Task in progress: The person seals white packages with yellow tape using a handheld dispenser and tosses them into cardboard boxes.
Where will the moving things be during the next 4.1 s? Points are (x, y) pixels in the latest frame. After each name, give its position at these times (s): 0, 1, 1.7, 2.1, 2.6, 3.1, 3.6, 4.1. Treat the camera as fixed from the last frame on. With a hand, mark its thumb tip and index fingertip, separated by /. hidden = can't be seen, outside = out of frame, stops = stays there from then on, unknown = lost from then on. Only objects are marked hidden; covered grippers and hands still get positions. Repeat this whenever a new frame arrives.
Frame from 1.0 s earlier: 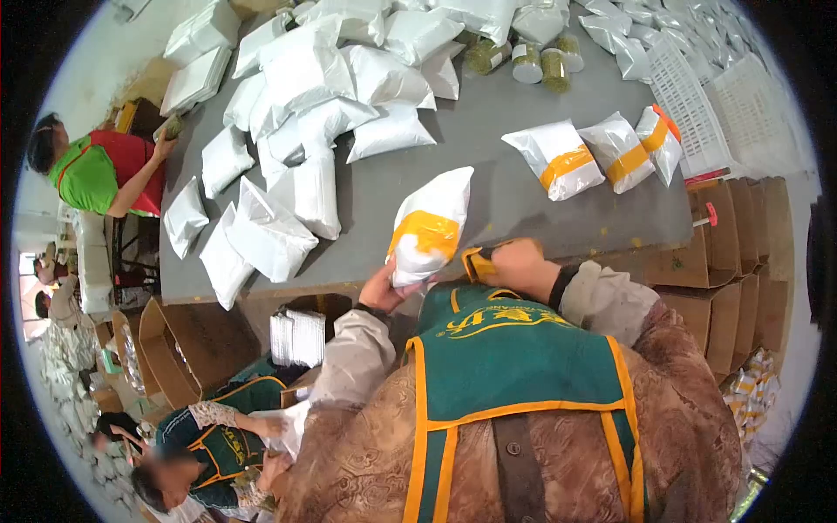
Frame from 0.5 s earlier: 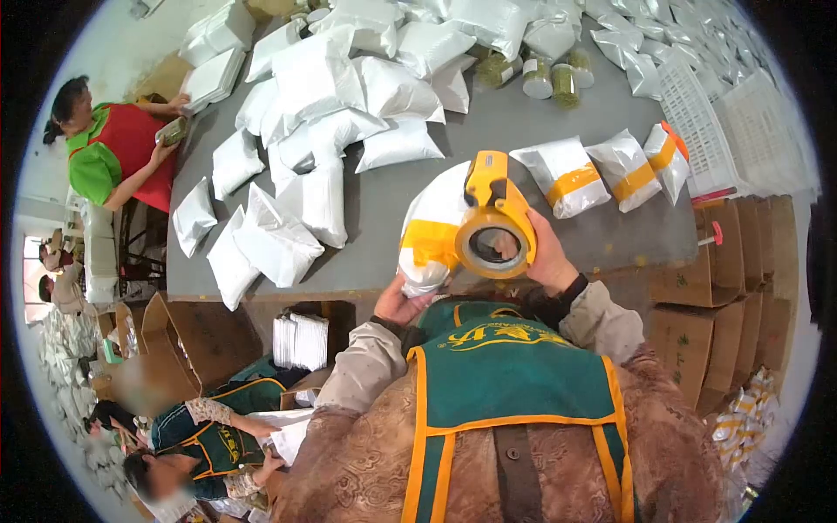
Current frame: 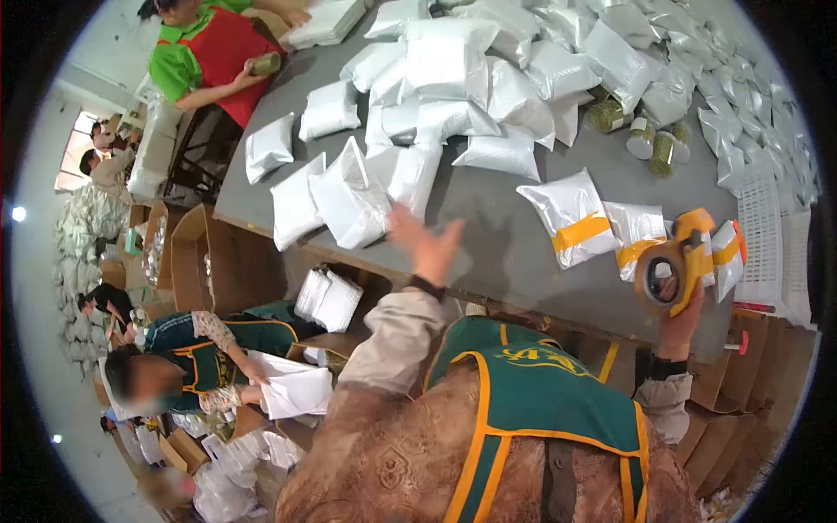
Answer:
yellow tape dispenser: (676, 265) (537, 300) (559, 288) (558, 287) (484, 277) (547, 307) (540, 298) (539, 297)
white padded package: (349, 196) (349, 196) (349, 196) (499, 243) (472, 248) (514, 284) (529, 255) (487, 248)
left hand: (458, 225)/(403, 201) (483, 277)/(496, 289) (449, 268)/(449, 275) (483, 276)/(468, 265) (440, 286)/(421, 249) (447, 277)/(447, 269) (493, 269)/(490, 252) (455, 268)/(480, 273)
right hand: (693, 277)/(679, 269) (553, 311)/(555, 313) (560, 293)/(580, 286) (564, 290)/(582, 289) (492, 260)/(492, 275) (555, 304)/(562, 314) (556, 310)/(561, 316) (550, 304)/(555, 313)

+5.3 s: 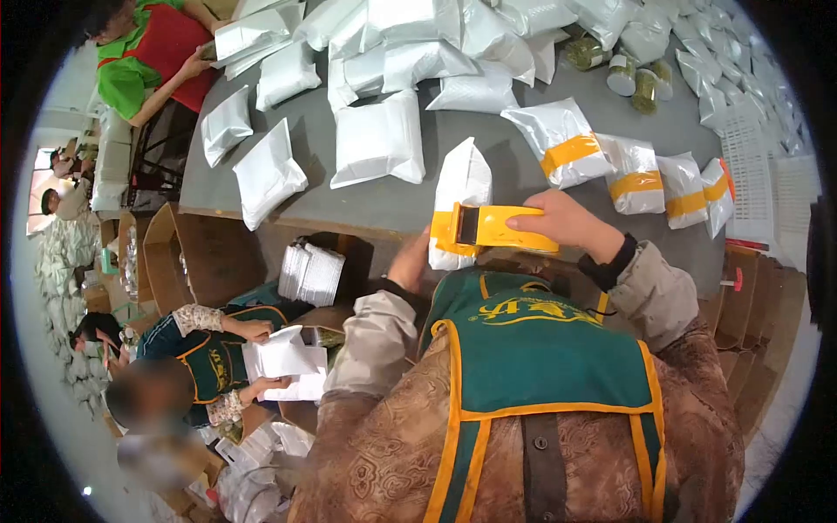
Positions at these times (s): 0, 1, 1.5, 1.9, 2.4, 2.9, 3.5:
yellow tape dispenser: (504, 228) (538, 246) (542, 221) (549, 226) (549, 226) (549, 226) hidden
white padded package: (459, 203) (476, 195) (448, 204) (495, 142) (577, 143) (746, 293) hidden
left hand: (434, 234)/(441, 224) (481, 243)/(451, 202) (449, 226)/(440, 216) (469, 158)/(494, 154) (573, 146)/(572, 147) (797, 303)/(796, 278) (699, 230)/(688, 224)
right hand: (514, 224)/(531, 223) (527, 262)/(542, 258) (544, 244)/(558, 236) (659, 192)/(674, 193) (639, 188)/(645, 175) (726, 333)/(725, 324) (719, 241)/(717, 244)

